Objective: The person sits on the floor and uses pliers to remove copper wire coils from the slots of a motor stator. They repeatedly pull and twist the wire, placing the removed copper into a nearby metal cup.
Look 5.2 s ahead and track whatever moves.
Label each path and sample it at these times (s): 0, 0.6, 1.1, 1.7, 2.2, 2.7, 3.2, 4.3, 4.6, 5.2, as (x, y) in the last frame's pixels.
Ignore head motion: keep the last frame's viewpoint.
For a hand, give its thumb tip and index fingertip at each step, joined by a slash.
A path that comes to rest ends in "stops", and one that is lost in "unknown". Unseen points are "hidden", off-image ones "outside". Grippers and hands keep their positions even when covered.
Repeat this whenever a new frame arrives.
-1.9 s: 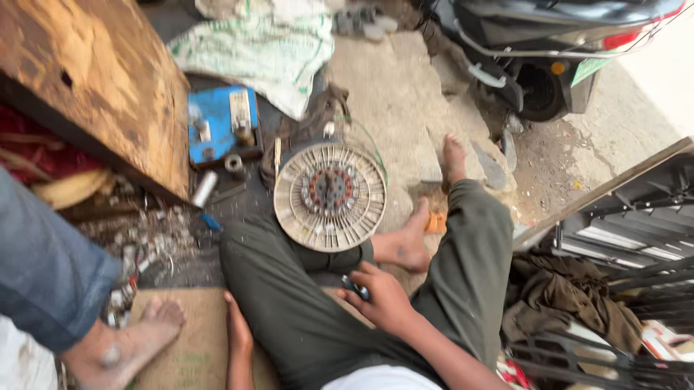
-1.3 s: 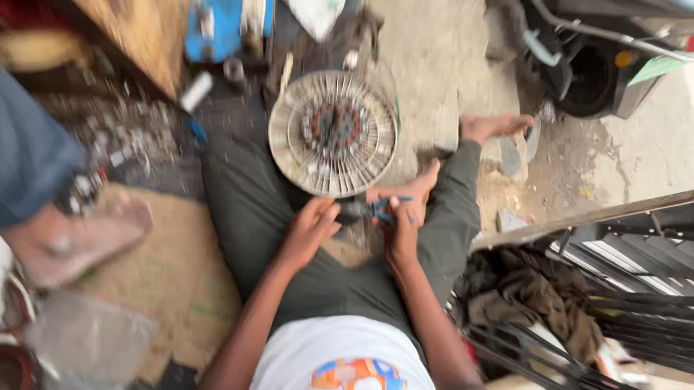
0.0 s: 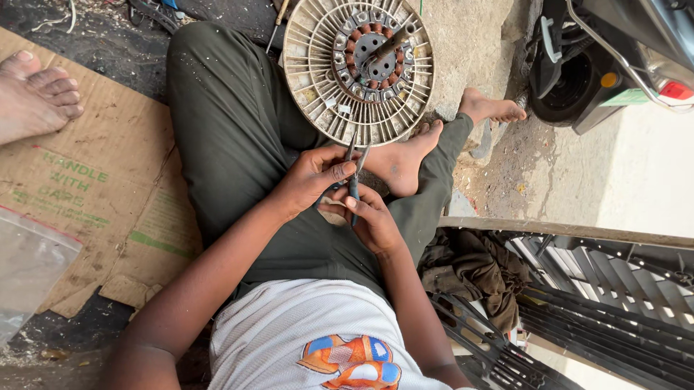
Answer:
long-nose pliers with dark blue handles: (350, 180) (389, 164) (418, 136) (422, 127) (411, 128) (408, 134) (400, 126) (405, 126) (402, 120) (397, 125)
left hand: (353, 166)/(362, 166) (334, 148)/(347, 140) (327, 142)/(342, 152) (339, 141)/(349, 151) (407, 51)/outside (394, 62)/(379, 32) (393, 63)/(380, 3) (402, 73)/(383, 26) (395, 73)/(377, 32) (392, 67)/(386, 10)
right hand: (352, 198)/(342, 199) (394, 174)/(385, 188) (429, 139)/(418, 148) (433, 130)/(423, 145) (429, 137)/(417, 139) (415, 122)/(408, 139) (395, 145)/(412, 163) (397, 148)/(413, 148) (399, 138)/(420, 136) (391, 154)/(398, 157)

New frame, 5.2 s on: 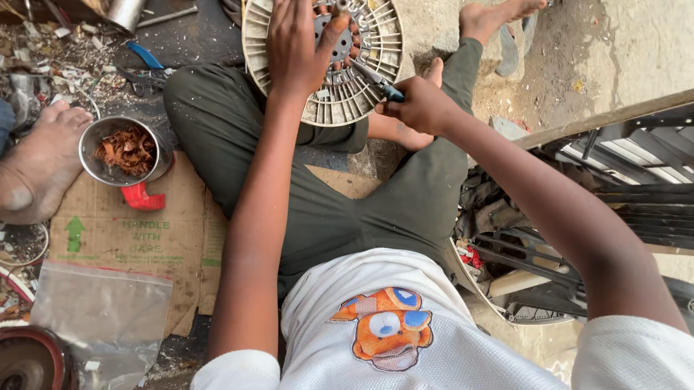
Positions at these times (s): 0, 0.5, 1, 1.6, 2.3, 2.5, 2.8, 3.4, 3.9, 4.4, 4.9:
long-nose pliers with dark blue handles: (381, 82) (377, 97) (380, 105) (400, 137) (410, 190) (400, 171) (382, 134) outside outside hidden hidden
motor stator with copper coils and shaft: (329, 38) (340, 44) (351, 51) (331, 52) outside hidden hidden hidden hidden hidden hidden
left hand: (342, 34)/outside (355, 47)/(331, 30) (355, 51)/(339, 19) (331, 11)/(322, 4) unknown
right hand: (386, 110)/(395, 111) (372, 119)/(383, 122) (375, 125)/(389, 134) (396, 160)/(401, 157) (411, 139)/(413, 142) (481, 63)/(481, 69) outside (312, 23)/(311, 9) unknown

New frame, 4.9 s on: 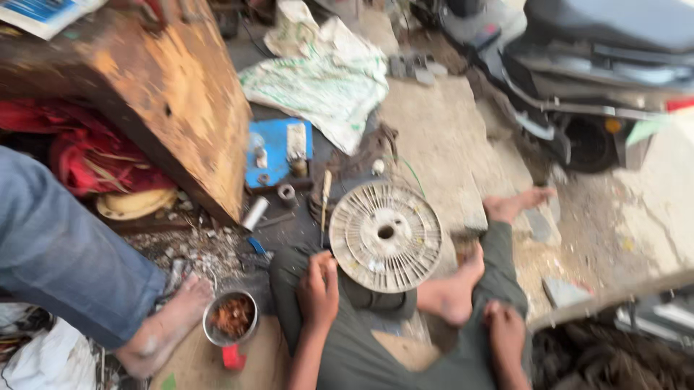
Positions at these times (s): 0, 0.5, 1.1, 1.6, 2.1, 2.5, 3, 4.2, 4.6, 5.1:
left hand: (332, 260)/(328, 253) (328, 275)/(322, 263) (338, 277)/(326, 270) (334, 275)/(320, 274) (335, 275)/(320, 274) (335, 276)/(321, 276) (288, 283)/(279, 281) (277, 381)/(329, 356) outside/(326, 362) outside
right hand: (491, 283)/(480, 289) (483, 282)/(485, 282) (487, 278)/(496, 278) (484, 267)/(493, 268) (492, 269)/(500, 272) (493, 272)/(500, 275) (480, 280)/(489, 278) (453, 308)/(459, 293) (453, 310)/(455, 302) (452, 308)/(451, 288)

